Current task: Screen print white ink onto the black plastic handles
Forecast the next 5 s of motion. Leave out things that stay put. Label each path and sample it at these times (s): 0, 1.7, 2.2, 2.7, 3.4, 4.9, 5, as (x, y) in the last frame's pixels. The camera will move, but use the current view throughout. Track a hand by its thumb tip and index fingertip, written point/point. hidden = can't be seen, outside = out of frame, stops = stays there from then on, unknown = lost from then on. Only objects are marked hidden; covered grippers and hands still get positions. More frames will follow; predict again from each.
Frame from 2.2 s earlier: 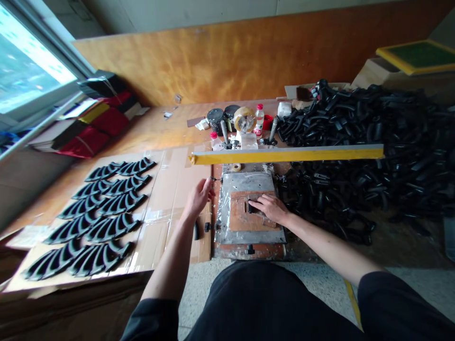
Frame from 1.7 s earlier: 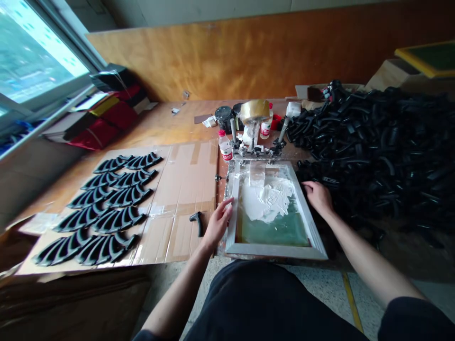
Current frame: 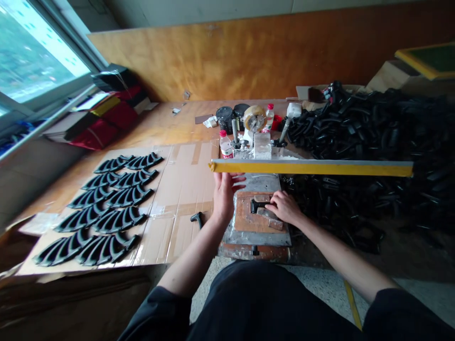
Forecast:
aluminium screen printing frame: (302, 168) (276, 209) (267, 206) (268, 208) (305, 152) (286, 185) (281, 192)
small ink-covered squeegee: (262, 146) (262, 146) (257, 201) (261, 216) (257, 159) stops
black plastic handle: (259, 205) (191, 227) stops
black plastic handle: hidden hidden hidden hidden (262, 206) (184, 232) (184, 232)
left hand: (229, 173)/(237, 172) (231, 201)/(235, 198) (237, 214)/(235, 206) (238, 214)/(235, 206) (222, 165)/(234, 163) (221, 180)/(234, 179) (221, 186)/(234, 184)

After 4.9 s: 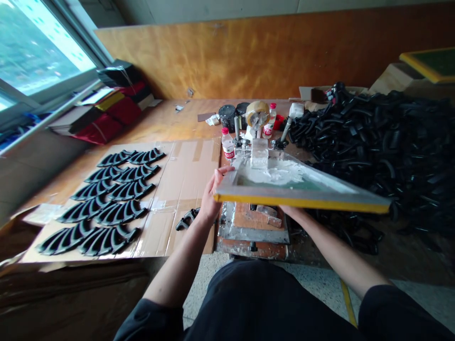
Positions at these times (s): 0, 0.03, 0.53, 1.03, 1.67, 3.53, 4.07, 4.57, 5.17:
aluminium screen printing frame: (286, 182) (281, 189) (286, 182) (276, 201) (267, 204) (305, 154) (305, 154) (272, 205) (267, 204)
small ink-covered squeegee: (259, 153) (259, 153) (259, 153) (259, 153) (260, 211) (259, 138) (259, 138) (259, 138) (260, 211)
black plastic handle: hidden hidden (256, 208) hidden hidden (178, 233) stops
left hand: (222, 174)/(235, 174) (222, 179)/(234, 179) (223, 173)/(233, 171) (229, 195)/(235, 193) (237, 209)/(235, 202) (187, 230)/(191, 242) (218, 162)/(225, 168) (233, 204)/(235, 198) (237, 211)/(235, 204)

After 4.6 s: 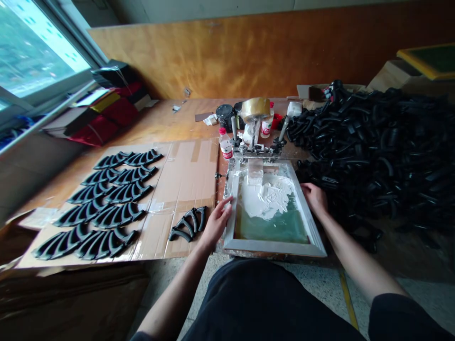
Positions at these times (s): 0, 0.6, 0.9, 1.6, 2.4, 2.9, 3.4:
aluminium screen printing frame: (270, 206) (266, 205) (266, 205) (307, 160) (283, 156) stops
small ink-covered squeegee: (255, 172) (259, 212) (253, 208) (258, 143) stops
black plastic handle: (203, 217) (203, 217) (203, 217) (201, 217) (199, 217) (197, 214) (195, 206)
black plastic handle: (195, 221) (195, 221) (195, 221) (195, 221) (195, 221) (187, 220) (184, 207)
black plastic handle: (187, 226) (187, 226) (187, 226) (187, 226) (187, 226) (181, 226) (177, 209)
black plastic handle: (180, 234) (180, 234) (180, 234) (180, 234) (180, 234) (174, 233) (169, 211)
black plastic handle: hidden hidden hidden (258, 203) (166, 251) (163, 241) (158, 213)
left hand: (231, 205)/(232, 199) (236, 212)/(233, 205) (236, 212)/(233, 205) (218, 157)/(232, 157) (177, 239)/(186, 244) (175, 235)/(183, 248) unknown

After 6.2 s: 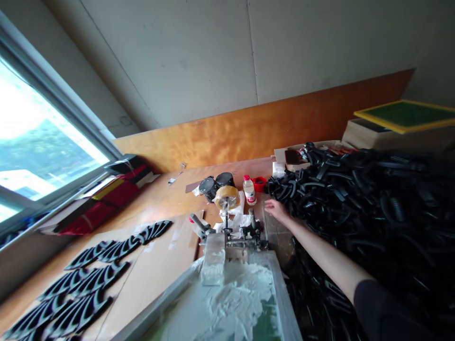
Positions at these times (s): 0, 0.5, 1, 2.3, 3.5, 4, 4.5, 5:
aluminium screen printing frame: hidden hidden hidden outside outside (207, 327) outside outside
small ink-covered squeegee: (213, 260) (213, 260) (213, 260) (213, 260) (213, 260) (213, 260) (213, 260) (213, 279)
red-capped solvent bottle: (250, 190) (249, 188) (264, 186) (264, 245) (267, 213) (254, 194) (251, 196) (249, 199)
right hand: (265, 209)/(265, 204) (245, 191)/(249, 183) (256, 191)/(263, 176) (256, 258)/(241, 245) (254, 234)/(254, 205) (249, 198)/(251, 188) (253, 190)/(252, 183) (208, 285)/(200, 260)

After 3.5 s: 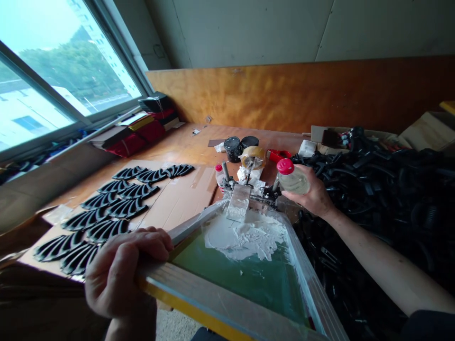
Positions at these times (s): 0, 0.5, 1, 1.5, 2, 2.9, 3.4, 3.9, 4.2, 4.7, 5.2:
aluminium screen printing frame: (238, 260) (237, 238) (246, 244) (215, 305) (195, 309) (186, 297) (187, 296) (196, 296) stops
small ink-covered squeegee: (238, 204) (238, 204) (238, 204) (235, 214) (236, 229) (252, 228) (235, 230) (221, 232) (224, 242) (222, 248) (213, 231)
red-capped solvent bottle: (296, 180) (278, 164) (275, 164) (271, 167) stops
left hand: (136, 245)/(155, 248) (140, 221)/(148, 249) (141, 226)/(162, 233) (141, 310)/(156, 308) (150, 319)/(156, 321) (147, 329)/(149, 331) (145, 332)/(149, 332) (149, 331)/(155, 331) (148, 332)/(155, 331) (150, 332)/(157, 331) (146, 334)/(155, 333)
right hand: (285, 191)/(293, 167) (275, 165)/(279, 156) (284, 158)/(283, 151) (233, 216)/(229, 198) (241, 235)/(239, 229) (255, 234)/(258, 228) (240, 232)/(244, 228) (234, 241)/(232, 237) (239, 243)/(238, 238) (240, 247)/(238, 242) (231, 234)/(232, 230)

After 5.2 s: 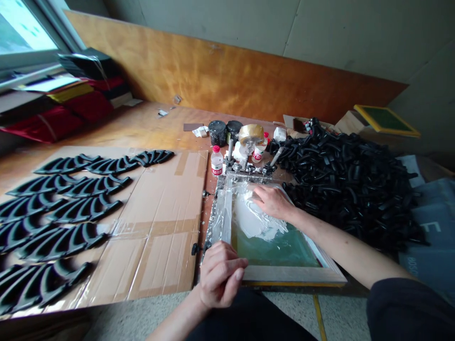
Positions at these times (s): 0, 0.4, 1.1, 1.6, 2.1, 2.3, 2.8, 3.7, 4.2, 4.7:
aluminium screen printing frame: (272, 229) (267, 229) (295, 224) (298, 199) (312, 199) (316, 201) (284, 223) (255, 230) (257, 232) (305, 191)
small ink-covered squeegee: (251, 194) (247, 191) (280, 184) (280, 184) (280, 184) (280, 184) (280, 184) (260, 254) (254, 227) (265, 172)
black plastic handle: hidden hidden hidden (283, 235) (275, 228) (249, 229) hidden hidden hidden (250, 229)
left hand: (239, 271)/(249, 265) (240, 273)/(250, 267) (234, 240)/(251, 240) (232, 176)/(254, 184) (238, 175)/(252, 182) (235, 175)/(250, 182) (231, 214)/(234, 203) (226, 244)/(220, 233) (227, 244)/(220, 231) (221, 192)/(232, 189)
right hand: (255, 200)/(254, 197) (254, 198)/(252, 192) (306, 172)/(303, 167) (285, 241)/(283, 232) (278, 227)/(283, 228) (254, 228)/(259, 228) (268, 230)/(265, 229) (259, 242)/(251, 246) (249, 225)/(244, 217) (267, 217)/(270, 218)

